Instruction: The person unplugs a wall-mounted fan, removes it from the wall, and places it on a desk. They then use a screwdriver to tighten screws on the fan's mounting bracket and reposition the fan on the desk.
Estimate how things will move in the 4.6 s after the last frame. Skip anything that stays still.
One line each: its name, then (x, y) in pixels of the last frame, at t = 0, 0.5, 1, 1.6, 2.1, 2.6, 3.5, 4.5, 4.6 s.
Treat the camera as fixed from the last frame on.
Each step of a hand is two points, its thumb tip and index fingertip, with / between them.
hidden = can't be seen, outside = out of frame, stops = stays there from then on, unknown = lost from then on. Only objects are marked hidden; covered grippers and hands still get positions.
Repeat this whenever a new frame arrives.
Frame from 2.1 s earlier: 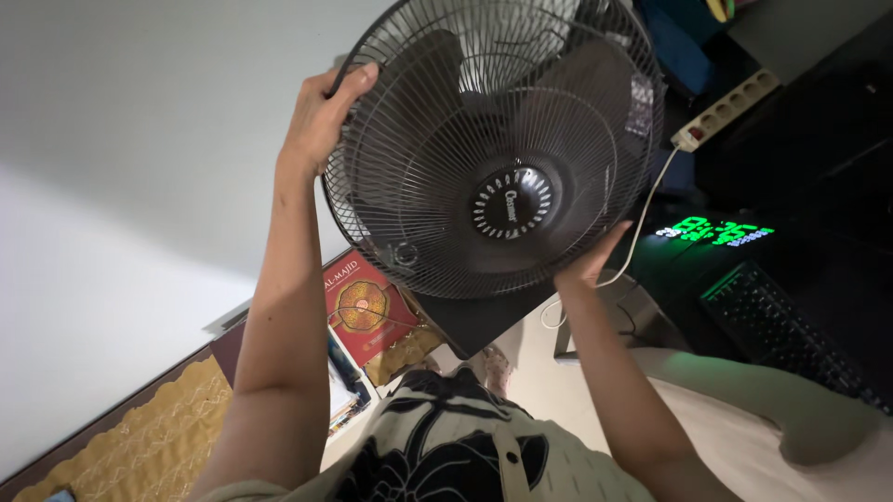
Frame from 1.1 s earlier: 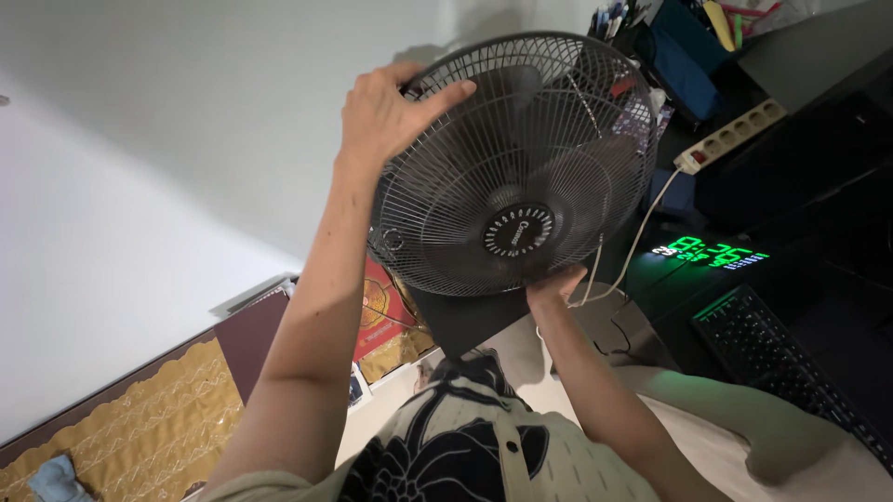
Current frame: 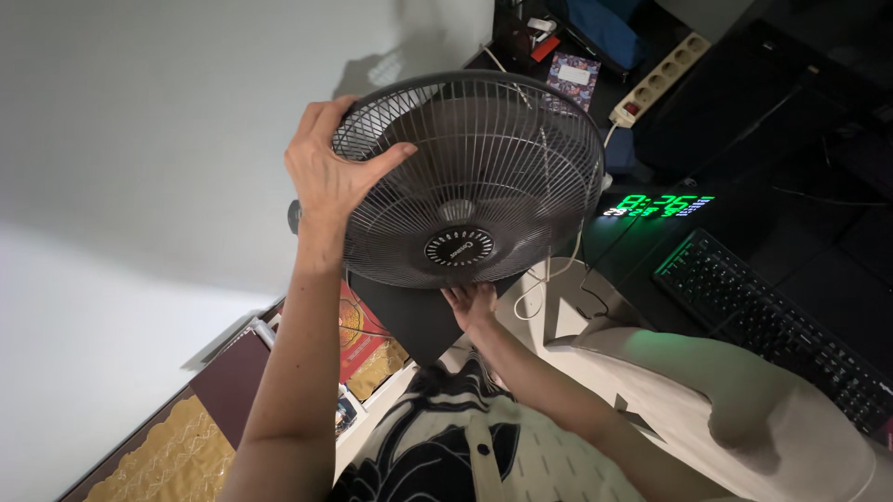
black electric fan: (463, 184) (471, 187) (466, 183) (474, 188) (482, 179) (460, 178) (447, 172) stops
left hand: (413, 142)/(356, 102) (423, 149)/(369, 99) (447, 141)/(389, 81) (455, 140)/(405, 88) (312, 185)/(276, 192) (300, 180)/(269, 199) (275, 188)/(222, 202) (323, 299)/(280, 279) (291, 338)/(256, 323)
right hand: (484, 278)/(469, 271) (475, 283)/(461, 277) (534, 294)/(517, 281) (621, 176)/(594, 170) (621, 175)/(595, 179) (595, 144)/(571, 159) (588, 143)/(580, 149) (398, 248)/(397, 232) (363, 275)/(361, 260)

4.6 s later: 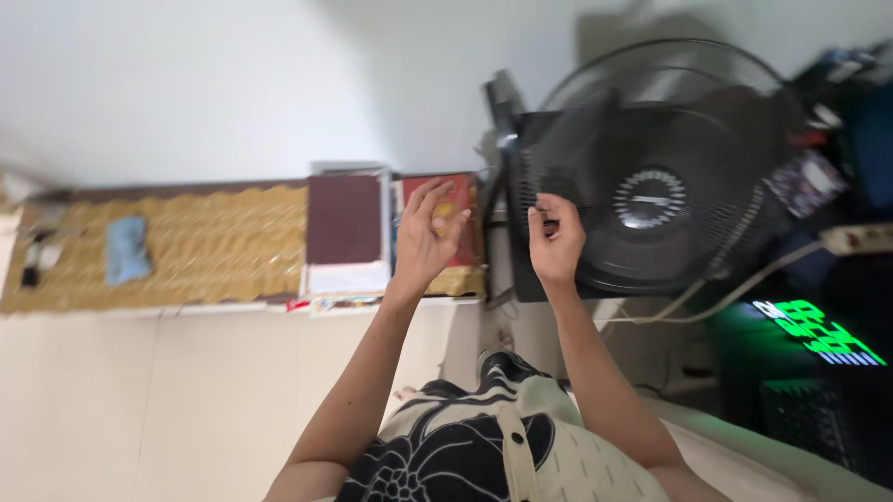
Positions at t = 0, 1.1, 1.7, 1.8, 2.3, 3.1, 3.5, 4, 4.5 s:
clear-handled screwdriver: hidden hidden hidden hidden (30, 252) (30, 252) (51, 259) (4, 250) outside
left hand: (464, 212)/(451, 185) (18, 404)/(10, 396) outside outside outside outside outside outside outside
right hand: (532, 209)/(540, 196) (152, 322)/(147, 314) (37, 314)/(38, 308) (31, 310)/(32, 304) outside/(0, 263) (87, 255)/(95, 259) (95, 275)/(112, 266) (56, 261)/(67, 260) outside

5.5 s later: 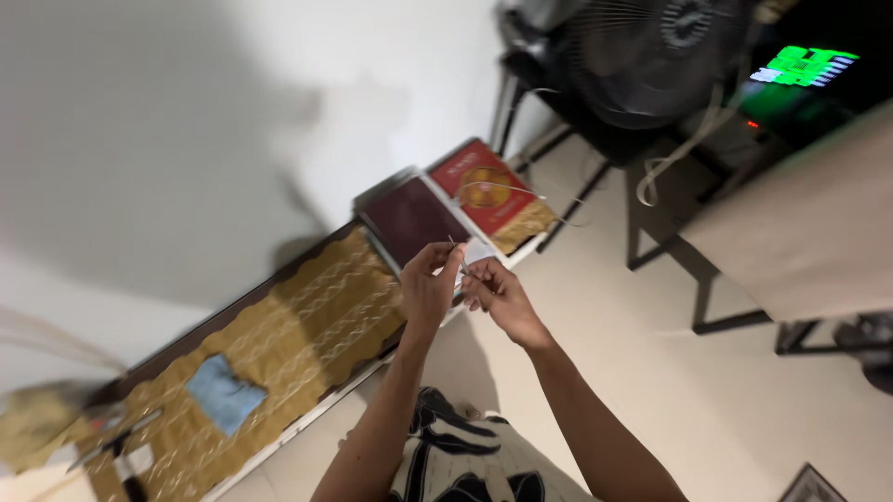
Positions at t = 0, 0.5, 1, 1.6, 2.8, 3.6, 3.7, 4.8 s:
black electric fan: (663, 42) (663, 42) (663, 42) (663, 42) (663, 42) outside outside (651, 6)
clear-handled screwdriver: (463, 265) (638, 180) (733, 85) outside outside outside outside outside
left hand: (460, 249)/(456, 250) (616, 174)/(605, 178) (697, 96)/(684, 104) (742, 28)/(735, 38) outside outside outside outside
right hand: (472, 281)/(465, 277) (611, 207)/(604, 204) (686, 129)/(686, 125) (781, 57)/(782, 48) outside outside outside outside

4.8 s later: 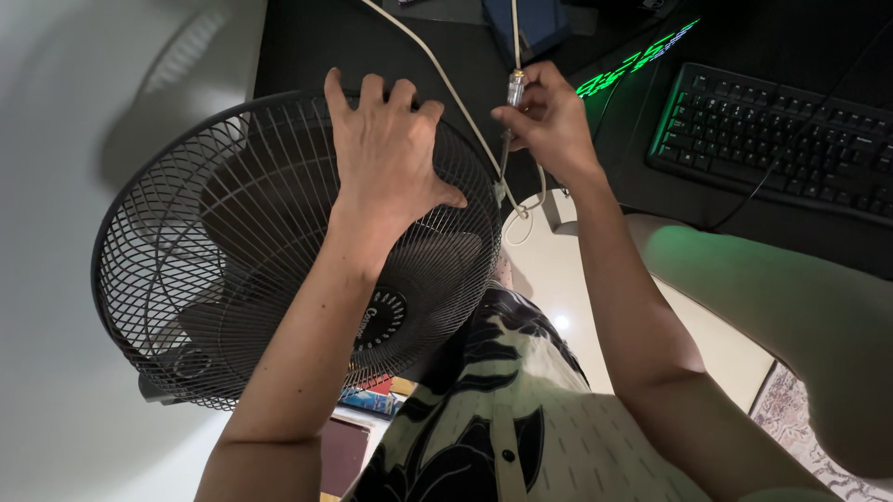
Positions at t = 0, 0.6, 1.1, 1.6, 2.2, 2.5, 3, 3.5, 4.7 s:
black electric fan: (300, 251) (296, 252) (297, 247) (304, 258) (356, 208) (366, 200) (356, 122) (368, 55) (380, 30)
clear-handled screwdriver: (512, 114) (508, 112) (553, 123) (561, 108) hidden hidden hidden hidden outside
left hand: (455, 195)/(429, 118) (451, 193)/(425, 120) (454, 197)/(419, 123) (420, 172)/(338, 97) (292, 118)/(254, 122) (297, 125)/(264, 119) (165, 114)/(159, 101) (194, 168)/(160, 111) (456, 202)/(399, 181)
right hand: (497, 111)/(515, 85) (486, 118)/(498, 62) (548, 90)/(567, 85) (546, 114)/(539, 115) (537, 187)/(509, 209) (544, 176)/(527, 184) (580, 6)/(543, 13) outside outside

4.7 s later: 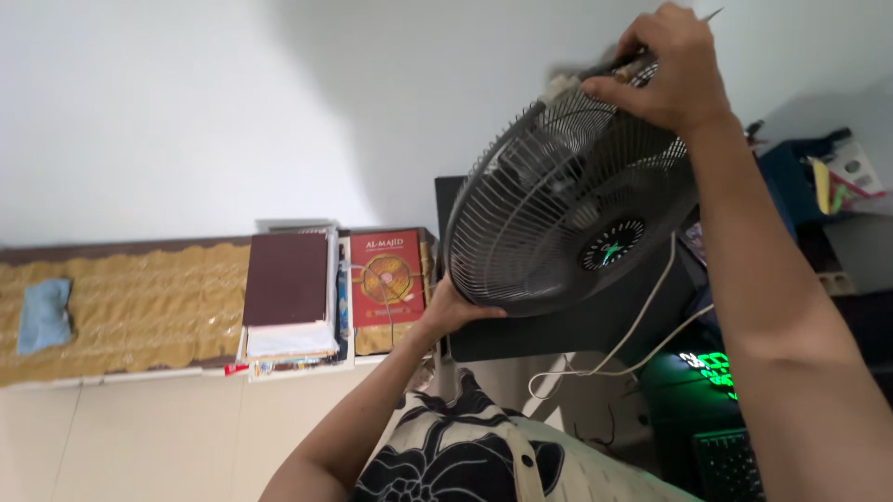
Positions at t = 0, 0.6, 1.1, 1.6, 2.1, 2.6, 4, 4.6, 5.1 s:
black electric fan: (572, 195) (544, 213) (522, 223) (521, 217) (532, 222) (534, 231) (537, 207) (506, 184) (484, 179)
clear-handled screwdriver: (673, 49) (527, 93) (458, 164) (462, 150) (504, 154) (501, 252) (439, 254) (438, 218) (438, 204)
left hand: (500, 315)/(487, 267) (508, 352)/(493, 307) (458, 283)/(401, 212) (456, 254)/(421, 200) (444, 214)/(443, 203) (438, 206)/(438, 201) (471, 191)/(462, 194) (475, 136)/(471, 144) (466, 114)/(465, 133)
right hand: (596, 93)/(634, 64) (480, 147)/(510, 115) (432, 206)/(453, 169) (436, 193)/(448, 168) (490, 154)/(500, 154) (503, 262)/(503, 249) (428, 264)/(436, 267) (425, 228)/(432, 231) (426, 212)/(435, 216)

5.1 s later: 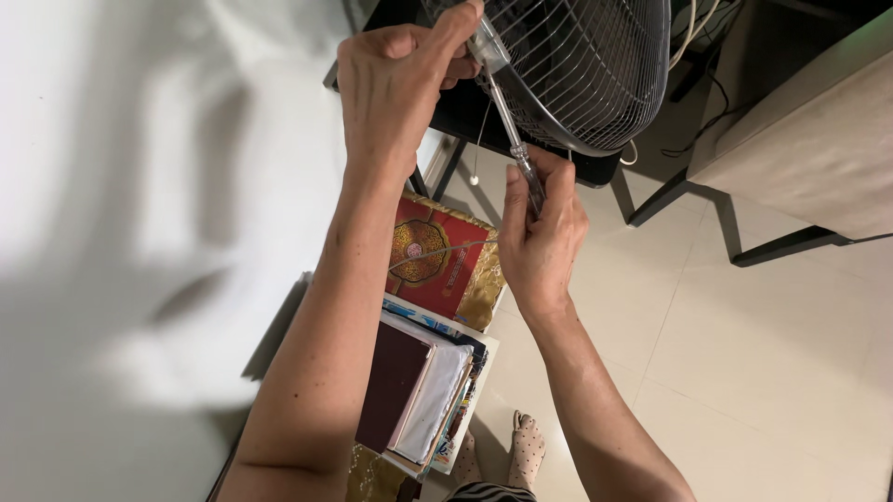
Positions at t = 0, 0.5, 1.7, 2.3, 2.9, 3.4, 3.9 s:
black electric fan: (558, 56) (557, 59) (564, 62) (558, 56) (554, 58) (555, 59) (590, 27)
clear-handled screwdriver: (516, 148) (519, 148) (526, 145) (525, 158) (524, 160) (512, 160) (584, 121)
left hand: (467, 12)/(460, 48) (433, 11)/(460, 63) (473, 20)/(468, 37) (476, 47)/(466, 76) (475, 49)/(456, 88) (473, 32)/(465, 54) outside
right hand: (516, 169)/(526, 161) (518, 169)/(528, 163) (527, 164)/(540, 148) (537, 170)/(512, 176) (548, 162)/(515, 183) (530, 172)/(490, 169) (595, 143)/(553, 126)

